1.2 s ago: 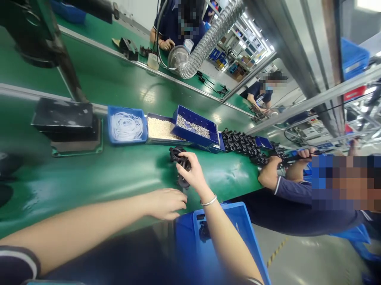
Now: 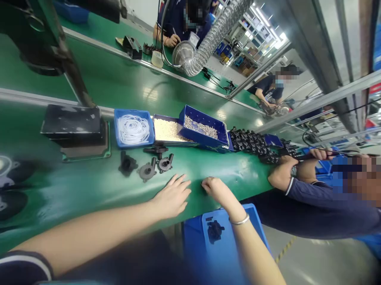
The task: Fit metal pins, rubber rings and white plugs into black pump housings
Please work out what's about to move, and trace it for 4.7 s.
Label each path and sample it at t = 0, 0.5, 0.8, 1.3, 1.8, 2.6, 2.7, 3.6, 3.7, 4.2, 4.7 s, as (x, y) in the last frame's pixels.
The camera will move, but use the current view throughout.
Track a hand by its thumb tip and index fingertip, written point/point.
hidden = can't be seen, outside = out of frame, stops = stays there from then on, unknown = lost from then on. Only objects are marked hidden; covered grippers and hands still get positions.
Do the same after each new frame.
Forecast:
bunch of black pump housings: hidden hidden hidden hidden (205, 216) (211, 224) (209, 222) (177, 167) stops
right hand: (205, 182)/(204, 189) (184, 93)/(180, 91) (181, 93)/(178, 80) (260, 198)/(263, 193) (204, 222)/(213, 213) (218, 221)/(216, 221) (215, 220)/(213, 220) (206, 177)/(207, 168) (226, 187)/(226, 180) (209, 233)/(211, 225) (192, 257)/(200, 242)

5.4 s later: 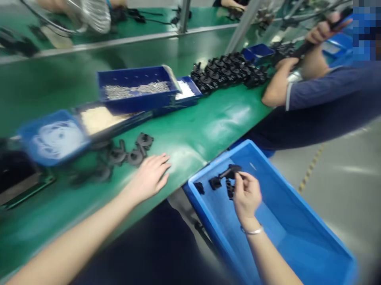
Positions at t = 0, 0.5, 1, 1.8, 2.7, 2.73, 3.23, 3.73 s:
bunch of black pump housings: (230, 178) (160, 137) (160, 137) (160, 137) hidden hidden hidden hidden
black pump housing: hidden (198, 189) (209, 186) (207, 156) (131, 137) (130, 138) hidden hidden
left hand: (167, 175)/(171, 166) (165, 174)/(170, 162) (165, 171)/(166, 160) (164, 172)/(168, 163) (148, 191)/(154, 182) (146, 192)/(152, 183) (118, 194)/(128, 186) (105, 178)/(102, 167)
right hand: (234, 176)/(235, 171) (187, 134)/(186, 128) (202, 193)/(206, 180) (214, 143)/(214, 140) (149, 135)/(139, 125) (149, 136)/(139, 126) (130, 149)/(130, 139) (105, 157)/(89, 149)

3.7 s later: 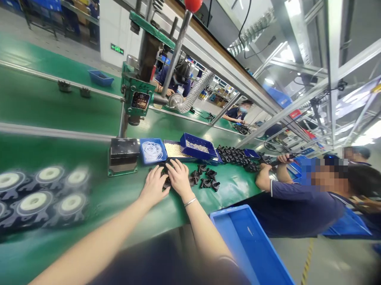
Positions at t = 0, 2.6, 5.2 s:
left hand: (168, 186)/(169, 178) (195, 142)/(188, 138) (185, 137)/(183, 138)
right hand: (172, 172)/(168, 164) (235, 176)/(231, 173) (219, 148)/(214, 148)

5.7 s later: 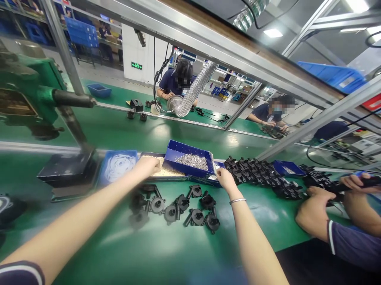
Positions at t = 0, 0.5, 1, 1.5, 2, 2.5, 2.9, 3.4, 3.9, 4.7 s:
metal pin with white plug: hidden (223, 169) (131, 227) (116, 239) (117, 232) (120, 226) (125, 227) (126, 223) (135, 215) (114, 218)
black pump housing cover with spout: hidden hidden hidden hidden hidden hidden (132, 204) (134, 203) (108, 209) (108, 211)
left hand: (159, 170)/(158, 171) (151, 185)/(151, 185) (124, 228)/(129, 221) (112, 234)/(118, 229) (115, 230)/(120, 225) (121, 223)/(122, 221) (125, 228)/(125, 226) (133, 214)/(142, 198) (117, 216)/(119, 192) (109, 222)/(115, 200)
right hand: (211, 170)/(214, 173) (227, 163)/(225, 165) (133, 231)/(137, 228) (115, 246)/(117, 247) (117, 238)/(119, 243) (119, 230)/(123, 237) (125, 230)/(126, 237) (127, 228)/(125, 231) (134, 219)/(134, 221) (115, 224)/(115, 229)

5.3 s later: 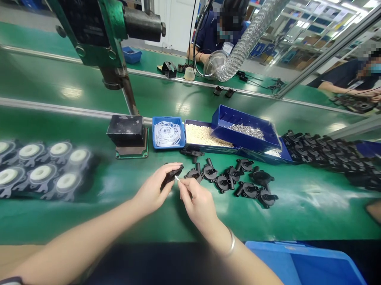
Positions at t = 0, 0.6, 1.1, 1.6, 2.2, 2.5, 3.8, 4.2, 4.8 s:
metal pin with white plug: (177, 179) (178, 179) (165, 214) (162, 196) (138, 176) hidden hidden hidden hidden
black pump housing cover with spout: (172, 175) (175, 171) (167, 199) (169, 185) (143, 167) (145, 174) (146, 179) (125, 153) (120, 113)
pump base with white impeller: hidden hidden (51, 191) (97, 201) (134, 183) (133, 183) (135, 189) (113, 166) (112, 120)
left hand: (173, 182)/(180, 168) (171, 181)/(186, 169) (134, 208)/(142, 178) (114, 213)/(121, 190) (147, 196)/(145, 161) (149, 196)/(143, 159) (148, 196)/(148, 175) (129, 176)/(127, 148) (127, 130)/(123, 105)
right hand: (181, 185)/(178, 187) (180, 179)/(181, 177) (174, 195)/(165, 192) (172, 181)/(170, 179) (143, 161)/(148, 161) (141, 175)/(141, 170) (141, 178)/(151, 179) (152, 117)/(158, 101) unknown

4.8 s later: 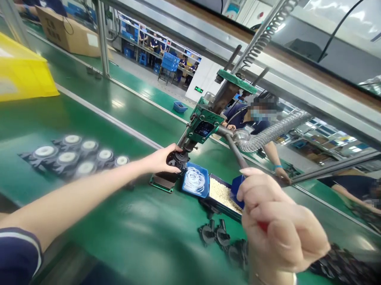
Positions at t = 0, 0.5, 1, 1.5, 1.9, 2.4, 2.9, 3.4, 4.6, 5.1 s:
black pump housing cover with spout: (179, 158) (176, 165) (183, 225) (191, 231) (194, 228) stops
pump base with white impeller: (176, 163) (174, 174) (182, 236) (190, 240) stops
small metal screw: hidden hidden hidden hidden (249, 202) (200, 218) (189, 224) (190, 224) (187, 222) hidden
small metal screw: hidden hidden hidden hidden (251, 204) (217, 216) (203, 231) (205, 231) (203, 235) hidden
left hand: (180, 172)/(182, 152) (179, 181)/(177, 160) (179, 236)/(184, 220) (188, 240)/(194, 224) (206, 219)/(208, 200) (201, 218)/(196, 215) (190, 225)/(189, 226) (188, 225)/(192, 225) (185, 223)/(186, 225) (183, 229)/(186, 230)

